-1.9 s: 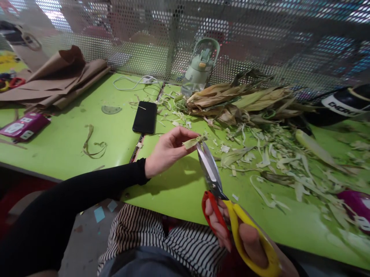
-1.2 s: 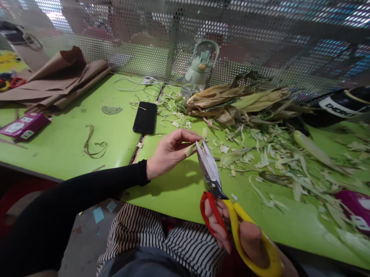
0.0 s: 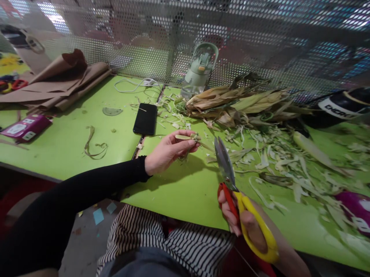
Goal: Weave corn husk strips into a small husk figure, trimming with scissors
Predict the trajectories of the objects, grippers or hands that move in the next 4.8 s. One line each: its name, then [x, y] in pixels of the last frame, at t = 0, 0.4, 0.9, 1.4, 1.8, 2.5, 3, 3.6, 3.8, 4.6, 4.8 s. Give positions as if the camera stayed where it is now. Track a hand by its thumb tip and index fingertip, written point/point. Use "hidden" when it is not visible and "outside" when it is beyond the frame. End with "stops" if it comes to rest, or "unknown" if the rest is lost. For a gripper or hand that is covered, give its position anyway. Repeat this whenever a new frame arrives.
scissors with red and yellow handles: [237, 198] [231, 197] [227, 195] [225, 195] [241, 164] [274, 173] stops
small woven corn husk figure: [194, 140] [195, 140] [195, 141] [195, 143] [189, 140] [216, 139] [217, 147] [213, 140] [207, 140] stops
left hand: [195, 141]/[193, 135] [197, 145]/[195, 135] [198, 147]/[195, 137] [200, 149]/[195, 139] [189, 136]/[190, 130] [219, 142]/[213, 132] [219, 152]/[216, 138] [214, 142]/[210, 133] [209, 138]/[204, 132] [206, 136]/[200, 132] [209, 135]/[202, 133]
right hand: [229, 205]/[219, 199] [230, 207]/[214, 201] [230, 207]/[210, 201] [214, 198]/[214, 205] [235, 167]/[252, 174] [222, 134]/[215, 133] [224, 143]/[222, 144] [229, 134]/[220, 132] [217, 139]/[216, 138] [204, 143]/[202, 142] [206, 142]/[203, 141]

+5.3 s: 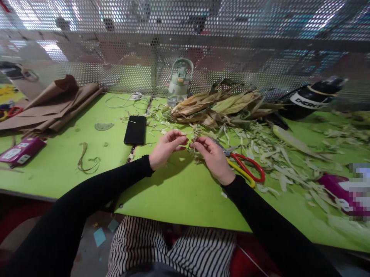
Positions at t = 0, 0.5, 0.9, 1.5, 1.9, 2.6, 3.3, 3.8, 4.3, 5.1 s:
scissors with red and yellow handles: [238, 162] [227, 156] [231, 158] [214, 167] [210, 159] [209, 158] [208, 158] [217, 156] [201, 174] [202, 172]
small woven corn husk figure: [193, 142] [183, 137] [183, 135] [181, 125] [183, 130] [184, 131] [185, 131] [182, 133] [179, 128] [181, 131]
left hand: [189, 137]/[185, 137] [187, 133]/[187, 133] [186, 130]/[186, 130] [182, 125]/[182, 125] [186, 129]/[185, 130] [187, 130]/[186, 132] [186, 131]/[185, 132] [187, 131]/[183, 131] [188, 132]/[182, 128] [190, 134]/[184, 130]
right hand: [194, 142]/[192, 141] [219, 155]/[221, 155] [238, 170]/[242, 167] [216, 169]/[201, 171] [212, 161]/[198, 163] [212, 159]/[197, 162] [210, 158]/[201, 167] [231, 163]/[205, 166] [209, 188]/[196, 184] [197, 185]/[195, 183]

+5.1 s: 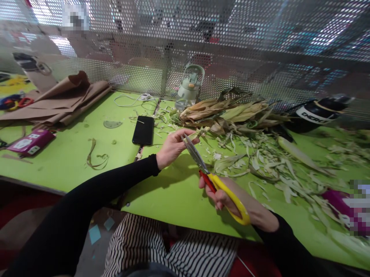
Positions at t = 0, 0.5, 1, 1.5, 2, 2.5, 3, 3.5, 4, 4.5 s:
scissors with red and yellow handles: [212, 178] [211, 181] [230, 175] [239, 164] [262, 177] stops
small woven corn husk figure: [192, 135] [188, 135] [190, 136] [191, 135] [200, 146] [202, 152] [205, 149] [209, 145] [210, 145] [208, 147]
left hand: [202, 140]/[194, 135] [201, 138]/[195, 136] [195, 133]/[191, 132] [192, 138]/[188, 132] [204, 150]/[196, 138] [202, 146]/[199, 151] [209, 152]/[203, 147] [218, 149]/[213, 147] [221, 146]/[214, 145] [214, 137]/[214, 140]
right hand: [205, 191]/[201, 188] [206, 195]/[208, 193] [220, 181]/[228, 183] [236, 168]/[245, 170] [212, 146]/[209, 144] [209, 149]/[210, 152] [211, 147]/[210, 147] [210, 150]/[210, 152] [209, 150]/[203, 155] [210, 149]/[205, 154]

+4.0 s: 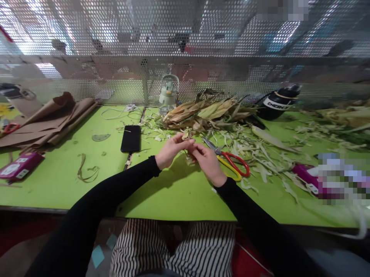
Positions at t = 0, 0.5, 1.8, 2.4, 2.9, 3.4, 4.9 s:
small woven corn husk figure: [188, 142] [187, 144] hidden [217, 93] [235, 108] [239, 141] hidden
left hand: [196, 141]/[192, 141] [190, 134]/[192, 137] [184, 183]/[187, 183] [185, 184]/[187, 185] [182, 183]/[184, 183] [183, 184]/[184, 183] [176, 134]/[181, 126]

